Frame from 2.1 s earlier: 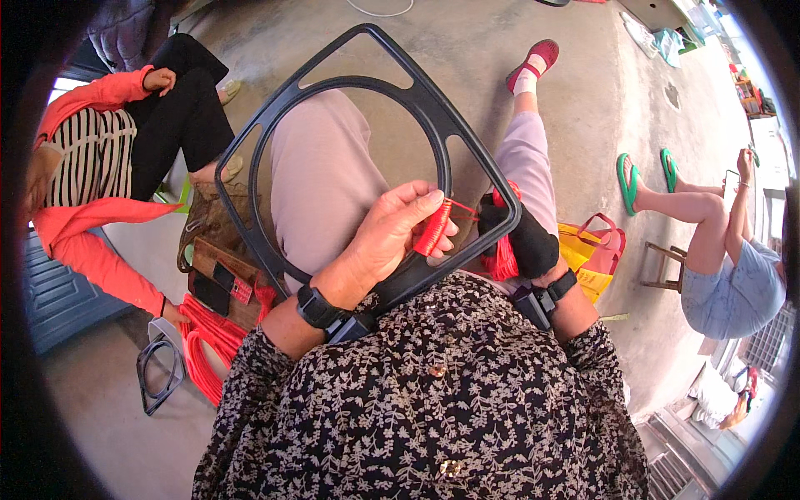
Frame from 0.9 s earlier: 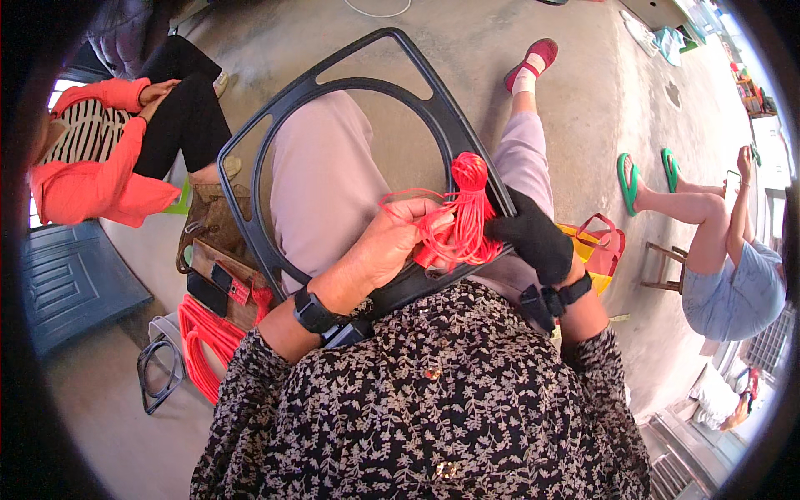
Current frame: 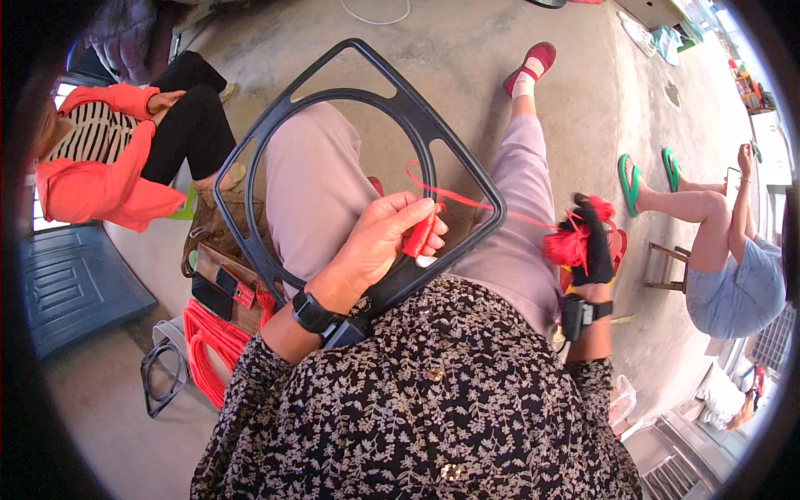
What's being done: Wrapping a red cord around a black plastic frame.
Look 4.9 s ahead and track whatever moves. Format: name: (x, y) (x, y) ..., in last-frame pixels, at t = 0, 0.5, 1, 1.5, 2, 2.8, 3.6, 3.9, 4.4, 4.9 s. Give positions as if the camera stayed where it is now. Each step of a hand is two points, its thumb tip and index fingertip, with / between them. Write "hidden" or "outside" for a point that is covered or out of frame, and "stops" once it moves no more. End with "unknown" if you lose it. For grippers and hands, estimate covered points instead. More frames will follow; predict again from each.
black plastic frame with round opening: (352, 191) (360, 182) (401, 181) (373, 187) (354, 185) (337, 185) (355, 183) (387, 180) (378, 186) (367, 183)
bundle of red cord: (575, 237) (626, 259) (429, 177) (499, 227) (500, 200) (590, 229) (567, 183) (441, 203) (475, 234) (537, 227)
left hand: (433, 199)/(441, 207) (428, 190)/(434, 200) (472, 230)/(472, 240) (472, 219)/(472, 235) (450, 200)/(454, 213) (420, 201)/(428, 214) (434, 207)/(434, 214) (460, 230)/(469, 240) (456, 224)/(464, 228) (440, 208)/(446, 219)
right hand: (592, 218)/(582, 206) (625, 250)/(628, 252) (478, 165)/(462, 156) (497, 197)/(482, 187) (499, 191)/(491, 172) (609, 215)/(599, 212) (572, 185)/(574, 171) (486, 173)/(454, 172) (485, 207)/(466, 182) (553, 215)/(540, 203)

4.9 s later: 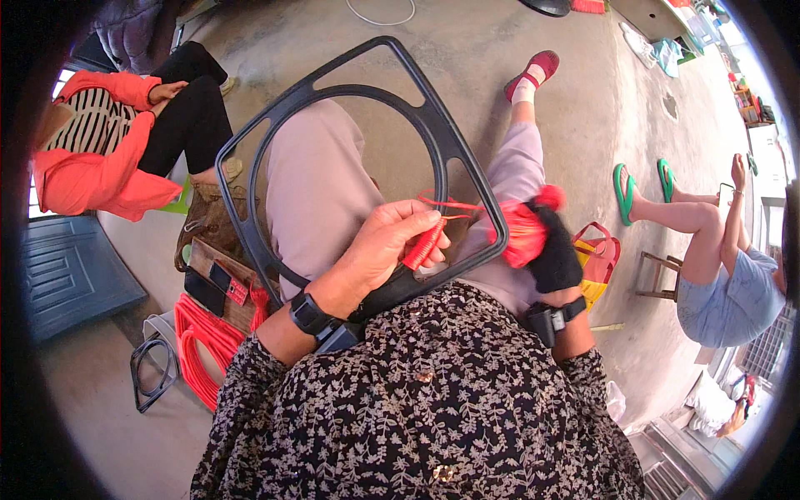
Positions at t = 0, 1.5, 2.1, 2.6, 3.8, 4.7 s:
black plastic frame with round opening: (355, 189) (355, 190) (380, 190) (374, 184) (358, 194) (384, 186)
bundle of red cord: (526, 229) (494, 192) (471, 234) (495, 221) (603, 248) (496, 239)
left hand: (429, 212)/(435, 224) (436, 217)/(449, 230) (462, 238)/(469, 249) (465, 219)/(466, 235) (432, 210)/(441, 221) (460, 233)/(465, 248)
right hand: (542, 217)/(529, 205) (500, 190)/(508, 167) (508, 162)/(458, 168) (495, 226)/(483, 209) (598, 241)/(603, 240) (497, 150)/(442, 154)

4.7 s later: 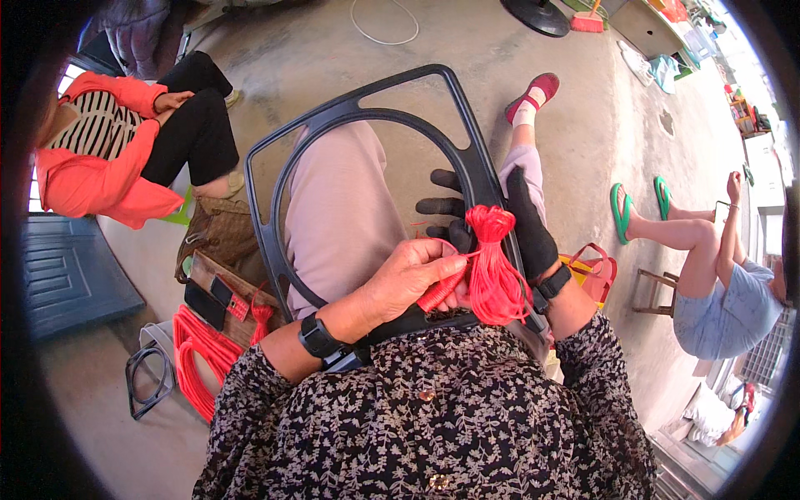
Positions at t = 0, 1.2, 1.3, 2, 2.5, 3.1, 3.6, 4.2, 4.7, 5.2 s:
black plastic frame with round opening: (385, 210) (346, 224) (346, 224) (377, 214) (348, 222) (347, 221) (375, 213) (365, 218) stops
bundle of red cord: (494, 265) (623, 264) (620, 264) (512, 247) (466, 257) (607, 273) (452, 185) (471, 259) (546, 281) (571, 284)
left hand: (459, 258)/(464, 273) (437, 232)/(443, 246) (437, 232)/(443, 247) (469, 262)/(467, 279) (437, 247)/(446, 258) (420, 235)/(431, 243) (448, 257)/(449, 269) (443, 250)/(448, 264) (437, 252)/(445, 266) (435, 236)/(445, 250)
right hand: (497, 178)/(442, 180) (630, 227)/(614, 221) (628, 227)/(610, 221) (472, 226)/(468, 205) (468, 252)/(462, 233) (621, 237)/(605, 231) (488, 182)/(481, 168) (470, 257)/(463, 235) (560, 248)/(539, 238) (579, 254)/(568, 245)

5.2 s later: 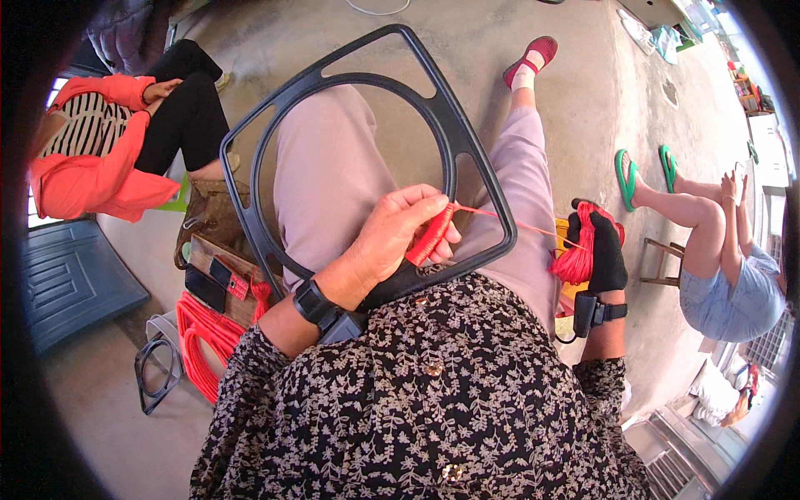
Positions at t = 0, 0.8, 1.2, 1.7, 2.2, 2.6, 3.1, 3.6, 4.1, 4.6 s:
black plastic frame with round opening: (360, 177) (372, 175) (360, 177) (357, 179) (387, 170) (385, 174) (362, 178) (362, 175) (387, 175) (362, 178)
bundle of red cord: (580, 246) (480, 220) (470, 225) (596, 245) (474, 128) (512, 203) (482, 239) (541, 222) (463, 201) (475, 232)
left hand: (438, 196)/(449, 210) (450, 215)/(451, 226) (443, 200)/(449, 215) (432, 192)/(442, 203) (460, 222)/(457, 233) (458, 221)/(460, 229) (439, 205)/(443, 216) (437, 199)/(442, 210) (462, 218)/(470, 232) (448, 210)/(452, 227)
right hand: (587, 216)/(575, 206) (483, 146)/(437, 148) (484, 218)/(469, 209) (611, 208)/(587, 193) (499, 140)/(497, 123) (501, 189)/(452, 177) (496, 213)/(477, 206) (562, 191)/(544, 179) (482, 145)/(448, 150) (469, 233)/(472, 222)

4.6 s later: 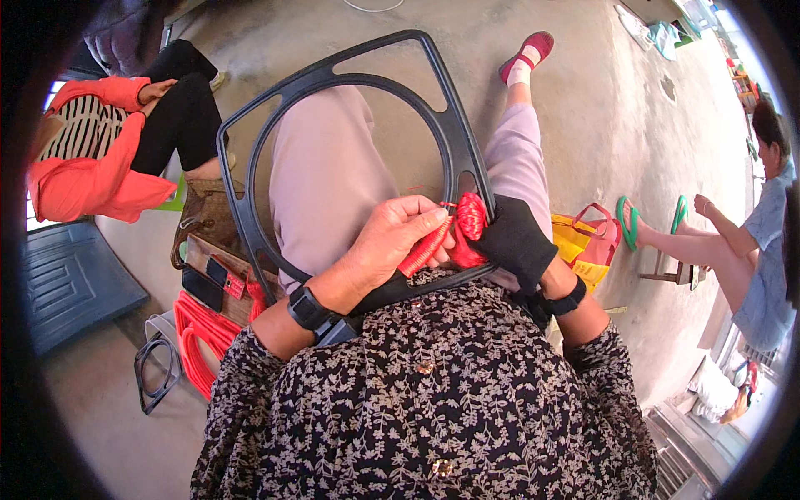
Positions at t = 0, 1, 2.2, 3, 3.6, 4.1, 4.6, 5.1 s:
bundle of red cord: (469, 230) (589, 190) (452, 217) (532, 222) (530, 165) (455, 209) (461, 217) (450, 236)
left hand: (441, 209)/(445, 225) (433, 204)/(443, 219) (441, 209)/(444, 215) (424, 201)/(429, 215) (438, 201)/(438, 212) (444, 208)/(453, 203) (448, 214)/(446, 230) (425, 199)/(430, 209)
right hand: (462, 231)/(467, 220) (617, 170)/(597, 158) (456, 183)/(437, 159) (540, 190)/(535, 192) (518, 165)/(525, 146) (478, 129)/(430, 146) (465, 190)/(442, 150) (462, 229)/(447, 209)

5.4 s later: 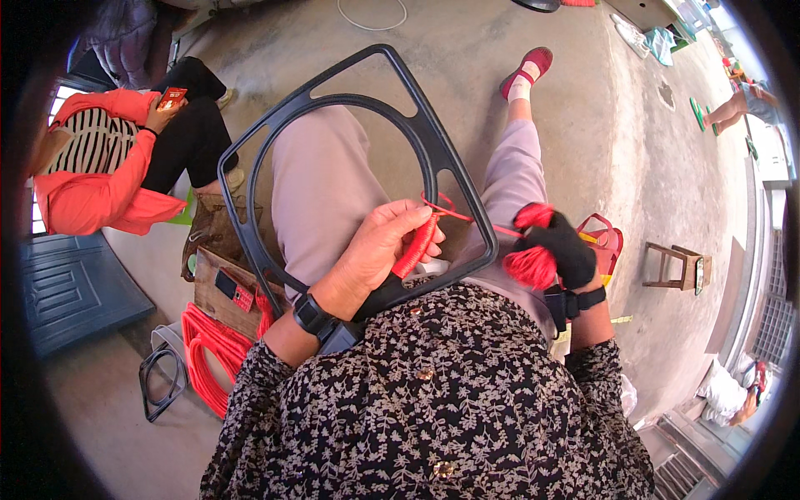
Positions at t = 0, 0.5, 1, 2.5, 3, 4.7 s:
black plastic frame with round opening: (350, 194) (355, 192) (376, 192) (355, 190) (368, 193) (355, 201)
bundle of red cord: (531, 249) (541, 220) (481, 229) (555, 240) (473, 215) (578, 205)
left hand: (421, 209)/(429, 219) (426, 215)/(426, 227) (449, 237)/(456, 250) (434, 210)/(438, 222) (456, 226)/(462, 239) (451, 213)/(459, 228)
right hand: (533, 225)/(523, 218) (542, 191)/(544, 177) (492, 136)/(431, 170) (561, 211)/(554, 205) (471, 168)/(444, 175) (585, 183)/(576, 179)

